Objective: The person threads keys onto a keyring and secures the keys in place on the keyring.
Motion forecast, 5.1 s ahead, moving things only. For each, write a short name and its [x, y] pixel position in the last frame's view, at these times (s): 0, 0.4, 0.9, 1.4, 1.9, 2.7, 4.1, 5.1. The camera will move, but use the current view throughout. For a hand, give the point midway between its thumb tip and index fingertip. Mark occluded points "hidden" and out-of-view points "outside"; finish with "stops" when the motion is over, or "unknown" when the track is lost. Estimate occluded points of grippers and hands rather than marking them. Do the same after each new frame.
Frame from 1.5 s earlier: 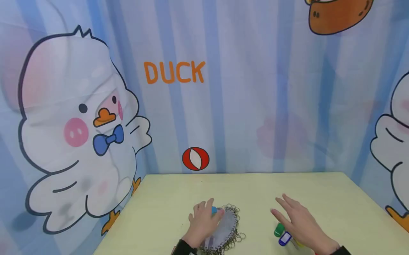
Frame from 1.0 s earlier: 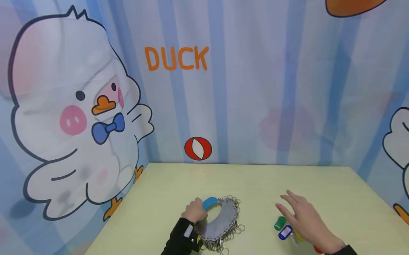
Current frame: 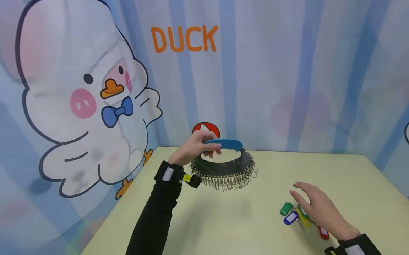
metal keyring plate with blue handle: [223, 164] [224, 165] [226, 166] [226, 168] [227, 167] [228, 169] [229, 168] [235, 187]
left hand: [218, 146] [219, 145] [222, 148] [222, 148] [221, 149] [223, 149] [224, 148] [231, 170]
right hand: [283, 184] [283, 183] [268, 171] [245, 160] [251, 159] [252, 161] [255, 161] [265, 161]

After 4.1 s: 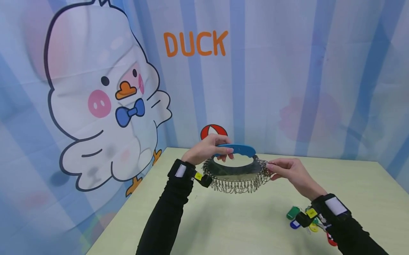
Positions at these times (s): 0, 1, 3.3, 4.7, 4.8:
metal keyring plate with blue handle: [236, 169] [241, 189] [231, 197] stops
key with green tag: [293, 212] [293, 212] [294, 212] [285, 183] [284, 184]
left hand: [231, 149] [237, 172] [220, 178] [252, 201] [252, 202]
right hand: [262, 164] [272, 164] [292, 202] [277, 171] [275, 172]

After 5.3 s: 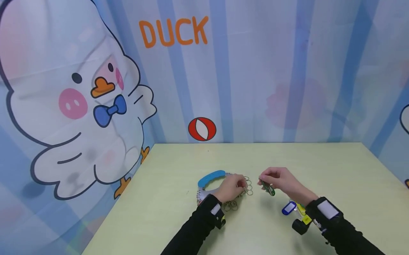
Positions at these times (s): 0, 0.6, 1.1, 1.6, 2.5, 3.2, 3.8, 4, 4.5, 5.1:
key with green tag: [268, 188] [259, 195] [254, 196] [255, 194] [256, 195] [254, 195] stops
right hand: [255, 174] [243, 183] stops

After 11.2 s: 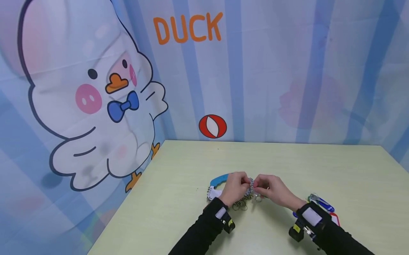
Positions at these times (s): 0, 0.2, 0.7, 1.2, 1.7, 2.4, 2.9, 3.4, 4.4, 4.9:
key with green tag: [258, 197] [259, 197] [258, 199] [263, 187] [266, 181] [268, 185] stops
right hand: [249, 185] [250, 185] [250, 187] [253, 182] [256, 174] [260, 175] stops

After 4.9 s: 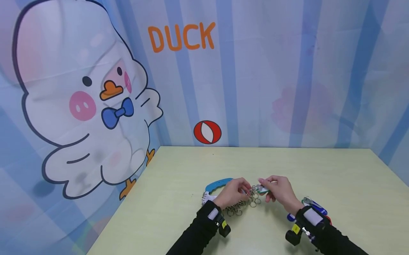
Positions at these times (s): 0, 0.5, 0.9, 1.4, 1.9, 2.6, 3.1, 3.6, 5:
key with green tag: [263, 189] [264, 203] [265, 213] [261, 212] stops
key with blue tag: [317, 207] [317, 207] [317, 207] [317, 207] [316, 207] [290, 188] [266, 195] [259, 198] [264, 206]
left hand: [246, 188] [248, 194] [245, 201] [246, 192] [251, 193] [252, 196] [252, 191] [250, 188] [249, 186]
right hand: [256, 178] [257, 193] [259, 199] [291, 186] [297, 193] [280, 175] [255, 192] [250, 192] [248, 190]

